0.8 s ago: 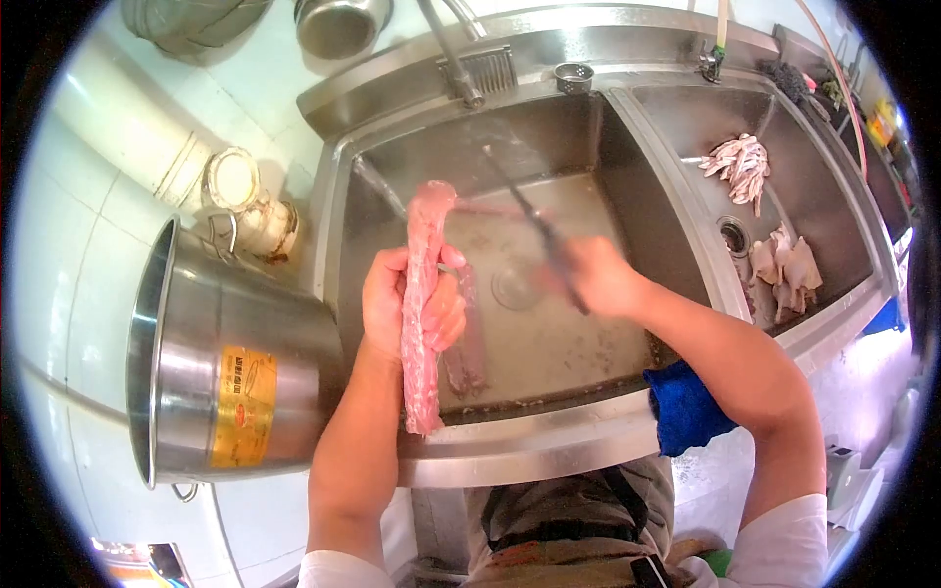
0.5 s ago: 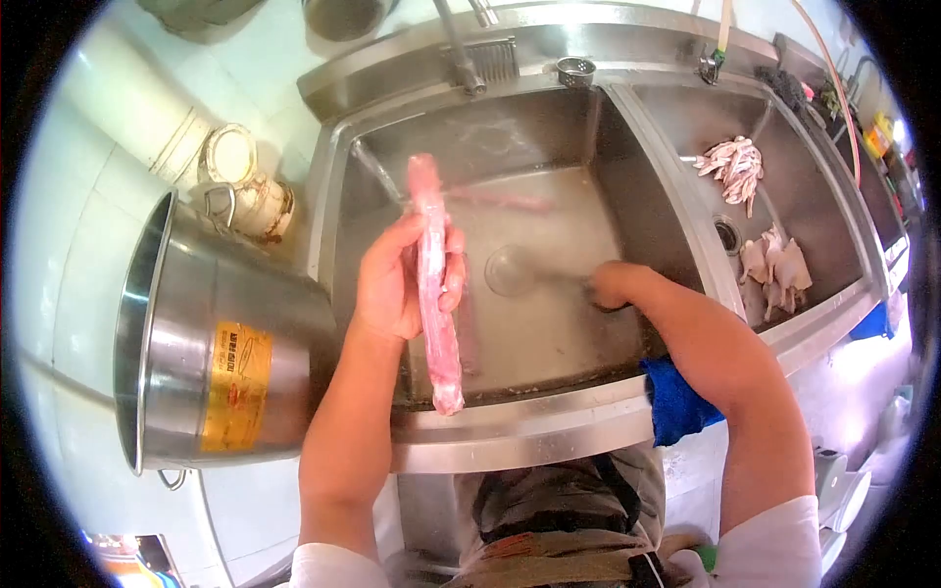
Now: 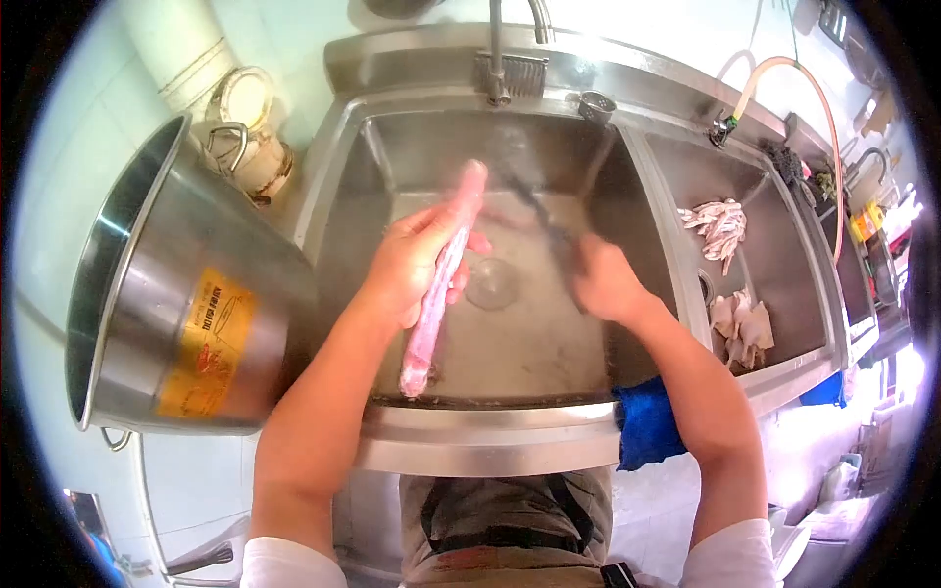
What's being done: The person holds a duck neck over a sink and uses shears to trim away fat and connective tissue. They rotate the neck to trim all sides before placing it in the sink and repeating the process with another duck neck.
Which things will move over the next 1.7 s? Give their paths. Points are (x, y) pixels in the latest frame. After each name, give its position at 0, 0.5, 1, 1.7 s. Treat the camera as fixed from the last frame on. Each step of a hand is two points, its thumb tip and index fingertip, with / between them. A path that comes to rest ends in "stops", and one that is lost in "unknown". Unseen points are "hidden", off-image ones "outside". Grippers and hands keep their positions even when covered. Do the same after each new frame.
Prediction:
raw pink duck neck: (444, 276) (453, 285) (442, 271) (426, 266)
black kitchen shears: (547, 228) (536, 225) (543, 274) (541, 218)
left hand: (459, 202)/(477, 210) (481, 209)/(491, 229) (447, 194)/(472, 206) (402, 181)/(433, 191)
right hand: (573, 273)/(582, 263) (561, 272)/(582, 246) (571, 302)/(580, 293) (564, 285)/(570, 264)

